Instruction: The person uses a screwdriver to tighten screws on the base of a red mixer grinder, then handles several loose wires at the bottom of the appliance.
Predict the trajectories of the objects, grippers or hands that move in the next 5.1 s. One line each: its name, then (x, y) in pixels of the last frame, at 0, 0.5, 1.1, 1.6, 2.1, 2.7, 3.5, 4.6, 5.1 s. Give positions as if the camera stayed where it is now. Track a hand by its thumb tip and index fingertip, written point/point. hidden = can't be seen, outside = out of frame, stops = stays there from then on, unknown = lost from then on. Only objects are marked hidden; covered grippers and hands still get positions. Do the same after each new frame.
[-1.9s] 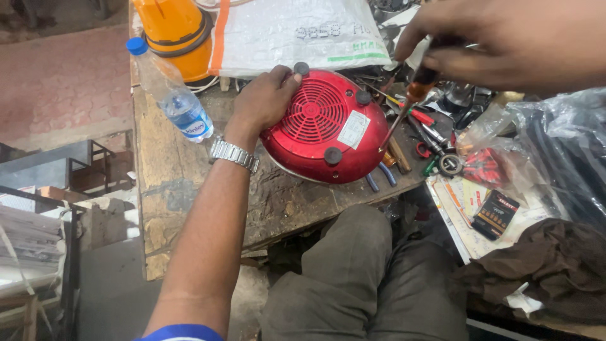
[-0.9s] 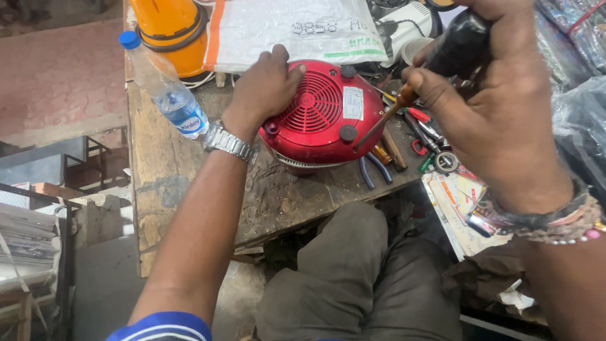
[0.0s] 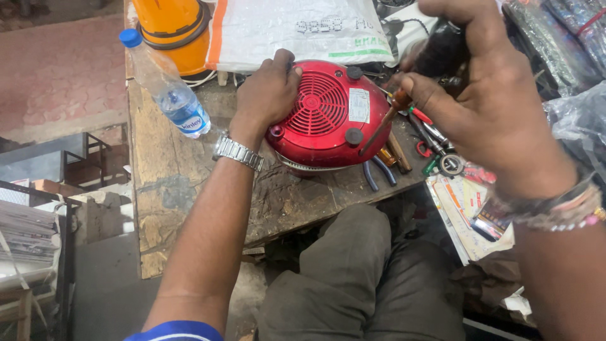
screwdriver with black and amber handle: (401, 98) (398, 110) (403, 95) (397, 95) (400, 102) (409, 98) (385, 113) (388, 106) (382, 109)
right hand: (402, 82)/(422, 13) (446, 27)/(424, 43) (438, 28)/(409, 63) outside/(413, 25) (428, 57)/(418, 82) (446, 27)/(433, 41) (464, 41)/(437, 76) (457, 36)/(424, 60) (483, 49)/(454, 69)

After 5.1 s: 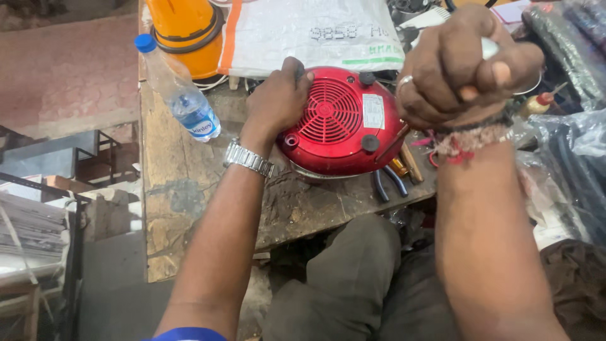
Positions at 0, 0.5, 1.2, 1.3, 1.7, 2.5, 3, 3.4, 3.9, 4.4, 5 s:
screwdriver with black and amber handle: (404, 129) (413, 123) (422, 97) (438, 106) (424, 109) (430, 113) (427, 105) (433, 114) (480, 101) (469, 115) (398, 130)
left hand: (311, 72)/(298, 71) (311, 72)/(299, 73) (308, 74)/(297, 74) (310, 73)/(298, 72) (310, 72)/(298, 71) (308, 73)/(297, 72) (310, 72)/(298, 71) (310, 74)/(298, 73) (285, 101)/(266, 108) (291, 115)/(294, 92) (291, 125)/(302, 113)
right hand: (517, 74)/(483, 92) (506, 28)/(459, 58) (472, 47)/(444, 55) (494, 71)/(471, 68) (468, 26)/(429, 42) (501, 34)/(465, 35) (489, 16)/(470, 38) (487, 34)/(477, 20) (599, 23)/(540, 65) (581, 40)/(527, 86) (460, 22)/(434, 62)

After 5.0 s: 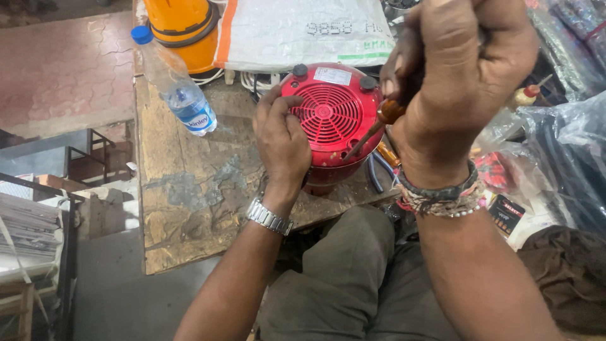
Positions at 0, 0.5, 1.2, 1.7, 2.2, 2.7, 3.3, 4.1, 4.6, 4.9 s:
screwdriver with black and amber handle: (390, 110) (373, 95) (354, 117) (352, 98) (359, 99) (356, 114) (357, 103) (350, 95) (363, 95) (358, 91)
left hand: (288, 115)/(298, 103) (287, 115)/(299, 104) (291, 107)/(303, 101) (293, 107)/(304, 103) (294, 101)/(307, 94) (292, 102)/(302, 101) stops
right hand: (445, 4)/(423, 44) (397, 10)/(383, 32) (393, 31)/(360, 76) outside/(341, 33) (385, 4)/(373, 24) (365, 23)/(362, 67) (383, 7)/(354, 47) (368, 28)/(357, 60) outside/(345, 14) outside/(353, 4)

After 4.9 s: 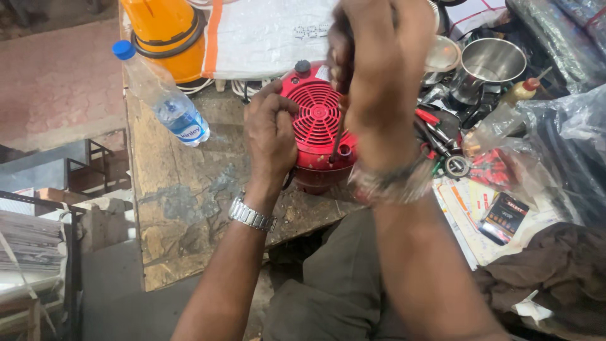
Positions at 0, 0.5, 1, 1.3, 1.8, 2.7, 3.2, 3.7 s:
red mixer grinder: (320, 127) (312, 129) (309, 130) (332, 134) (350, 135) (353, 134) (348, 135) (351, 130)
screwdriver with black and amber handle: (344, 104) (336, 99) (327, 93) (333, 109) (318, 108) (323, 102) (322, 100) (333, 100)
left hand: (281, 112)/(291, 111) (279, 111)/(290, 108) (288, 94)/(296, 86) (293, 94)/(302, 83) (311, 113)/(326, 102) (331, 140)/(338, 117) (337, 135)/(328, 117) (341, 133)/(322, 115)
right hand: outside/(332, 15) outside/(329, 37) outside (340, 15)/(336, 58) (316, 101)/(307, 94) (306, 83)/(314, 76) (298, 83)/(286, 39) (301, 67)/(328, 51)

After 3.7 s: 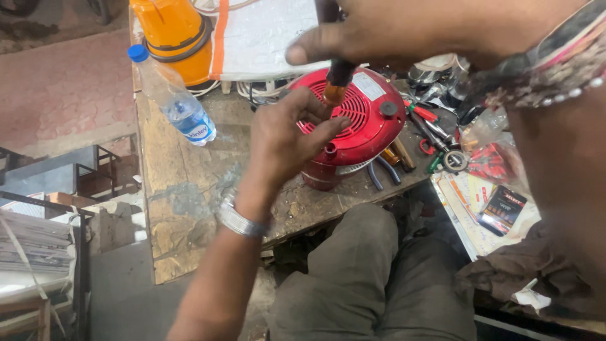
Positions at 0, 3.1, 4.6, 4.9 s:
red mixer grinder: (351, 121) (317, 143) (327, 158) (323, 165)
screwdriver with black and amber handle: (334, 92) hidden (369, 40) outside
left hand: (341, 123)/(324, 109) (320, 86)/(318, 80) (368, 88)/(363, 85) (363, 97)/(364, 91)

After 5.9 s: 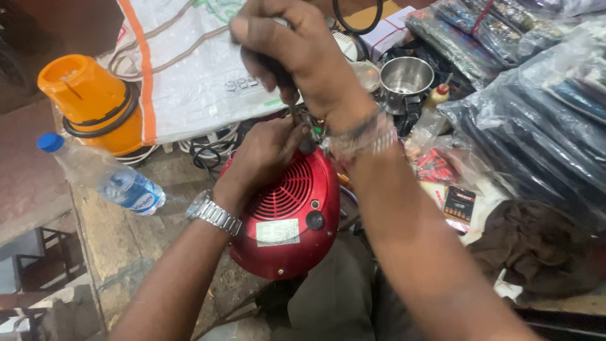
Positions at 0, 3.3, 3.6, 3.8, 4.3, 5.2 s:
screwdriver with black and amber handle: (289, 94) (299, 83) (296, 77) (299, 74) (302, 82) (280, 79)
left hand: (303, 133)/(297, 141) (304, 132)/(305, 114) (302, 129)/(302, 112) (300, 127)/(306, 112) (301, 129)/(306, 118) (303, 127)/(295, 130)
right hand: (260, 48)/(264, 62) (291, 26)/(280, 48) (286, 23)/(283, 42) (296, 16)/(285, 42) (287, 70)/(291, 63) (263, 76)/(281, 78)

